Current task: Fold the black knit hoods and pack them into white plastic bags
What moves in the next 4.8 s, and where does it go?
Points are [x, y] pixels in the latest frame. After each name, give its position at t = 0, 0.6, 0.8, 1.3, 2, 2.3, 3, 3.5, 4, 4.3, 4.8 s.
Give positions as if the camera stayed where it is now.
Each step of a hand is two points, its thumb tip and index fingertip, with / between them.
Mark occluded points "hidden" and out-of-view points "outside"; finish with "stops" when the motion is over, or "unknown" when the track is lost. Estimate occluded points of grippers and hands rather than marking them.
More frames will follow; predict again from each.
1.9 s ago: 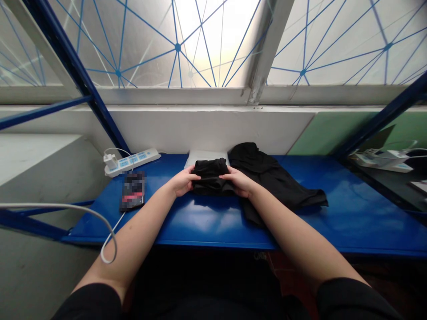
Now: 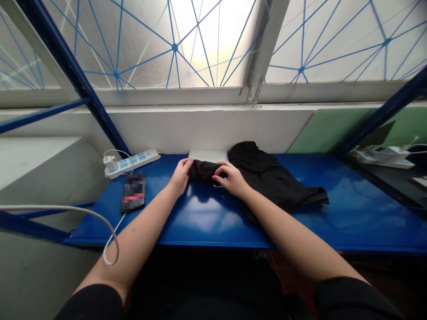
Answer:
black knit hood: [205, 172] [212, 172] [211, 176] [209, 181] [214, 188] [214, 180] [212, 174] [206, 163] [207, 141] [214, 191] [204, 190]
left hand: [195, 161]/[193, 160] [205, 168]/[204, 166] [203, 167]/[202, 166] [206, 172]/[205, 171] [195, 180]/[189, 170] [180, 166]/[185, 163] [193, 185]/[194, 185] [171, 140]/[167, 134] [174, 142]/[175, 130] [177, 208]/[178, 208] [176, 180]/[174, 176]
right hand: [214, 177]/[216, 177] [221, 165]/[221, 168] [225, 163]/[227, 160] [212, 180]/[214, 172] [233, 170]/[236, 162] [242, 160]/[245, 158] [230, 194]/[228, 186] [243, 139]/[243, 145] [249, 141]/[250, 140] [253, 211]/[249, 212] [232, 178]/[231, 176]

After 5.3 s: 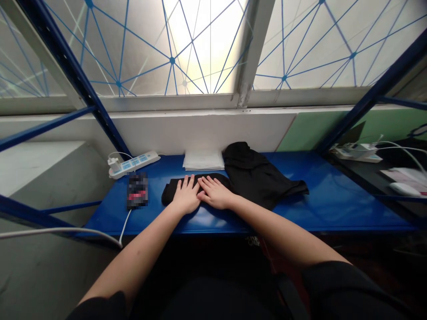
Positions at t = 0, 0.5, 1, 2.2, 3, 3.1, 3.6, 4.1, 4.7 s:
black knit hood: [198, 187] [204, 189] [211, 183] [209, 179] [193, 180] [193, 180] [194, 180] [193, 180] [198, 182]
left hand: [202, 193]/[201, 180] [188, 191]/[182, 179] [209, 187]/[204, 176] [207, 184]/[203, 174] [189, 173]/[185, 168] [186, 175]/[184, 169] [188, 172]/[185, 175] [187, 171]/[186, 170] [199, 166]/[198, 173]
right hand: [199, 195]/[200, 181] [227, 202]/[225, 182] [245, 177]/[237, 173] [214, 183]/[215, 182] [191, 199]/[183, 190] [192, 200]/[183, 191] [191, 205]/[182, 192] [190, 206]/[183, 193] [190, 209]/[183, 200]

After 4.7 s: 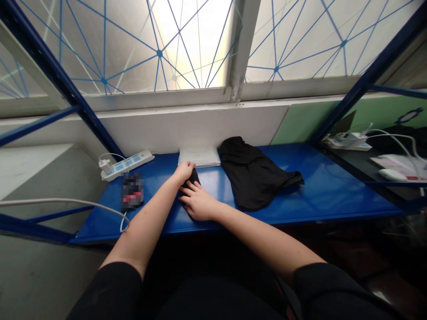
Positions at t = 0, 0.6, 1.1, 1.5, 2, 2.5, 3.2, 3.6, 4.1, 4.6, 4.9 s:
black knit hood: [193, 180] [190, 194] [196, 189] [201, 177] [206, 169] [207, 161] [206, 163] [204, 165] [203, 167] stops
left hand: [194, 164]/[193, 170] [199, 176]/[199, 174] [198, 179]/[191, 167] [197, 163]/[191, 148] [209, 165]/[203, 148] [208, 167]/[204, 152] [191, 163]/[193, 163] [190, 163]/[191, 164] [188, 161]/[191, 160] [188, 160]/[191, 158] [187, 156]/[188, 156]
right hand: [186, 207]/[179, 199] [187, 208]/[182, 204] [190, 176]/[197, 183] unknown

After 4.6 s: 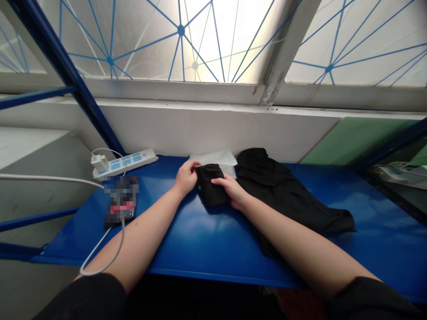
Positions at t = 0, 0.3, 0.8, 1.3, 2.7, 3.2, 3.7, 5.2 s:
white plastic bag with logo: [212, 162] [212, 161] [213, 160] [213, 162] [218, 162] [217, 166] [215, 172] [209, 176]
left hand: [197, 169]/[201, 168] [196, 164]/[197, 164] [201, 167]/[202, 168] [205, 171]/[209, 171] [198, 173]/[200, 172] [213, 182]/[214, 183] [226, 196]/[223, 200] [203, 165]/[207, 165]
right hand: [212, 182]/[209, 175] [211, 182]/[209, 174] [213, 177]/[212, 173] [216, 172]/[211, 174] [213, 178]/[215, 172] [218, 174]/[222, 170] unknown

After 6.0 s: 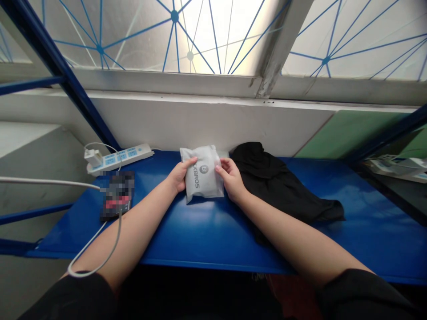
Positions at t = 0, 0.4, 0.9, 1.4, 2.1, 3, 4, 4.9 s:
white plastic bag with logo: [203, 173] [205, 180] [210, 186] [211, 200] [211, 204] [190, 174] [199, 169] [206, 162]
left hand: [199, 159]/[203, 161] [202, 160]/[204, 163] [192, 155]/[192, 154] [203, 169]/[205, 171] [206, 170]/[206, 174] [173, 150]/[174, 153] [172, 149]/[173, 151] [201, 168]/[199, 157]
right hand: [215, 166]/[219, 162] [212, 168]/[217, 173] [213, 169]/[218, 174] [208, 178]/[211, 178] [208, 171]/[212, 178] [212, 172]/[215, 177] [213, 167]/[219, 173] [219, 162]/[221, 169]

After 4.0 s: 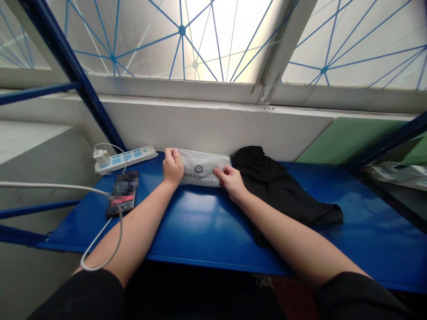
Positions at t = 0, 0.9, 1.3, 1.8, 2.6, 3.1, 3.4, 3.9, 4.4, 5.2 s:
white plastic bag with logo: [201, 170] [208, 163] [209, 159] [211, 155] [201, 154] [187, 152] [183, 158] [174, 161] [169, 162] [165, 164]
left hand: [176, 150]/[177, 152] [203, 169]/[201, 159] [209, 173]/[202, 157] [198, 161]/[187, 152] [193, 163]/[182, 148] [179, 158]/[171, 144] [177, 159]/[172, 146] [169, 159]/[166, 148] [185, 165]/[180, 155] [201, 174]/[203, 165]
right hand: [214, 168]/[220, 175] [220, 164]/[222, 171] [222, 163]/[223, 168] [222, 161]/[226, 164] [214, 170]/[215, 167] [215, 169]/[219, 165] [215, 170]/[218, 165] [215, 172]/[217, 166] [213, 180]/[211, 170] [231, 174]/[240, 169]

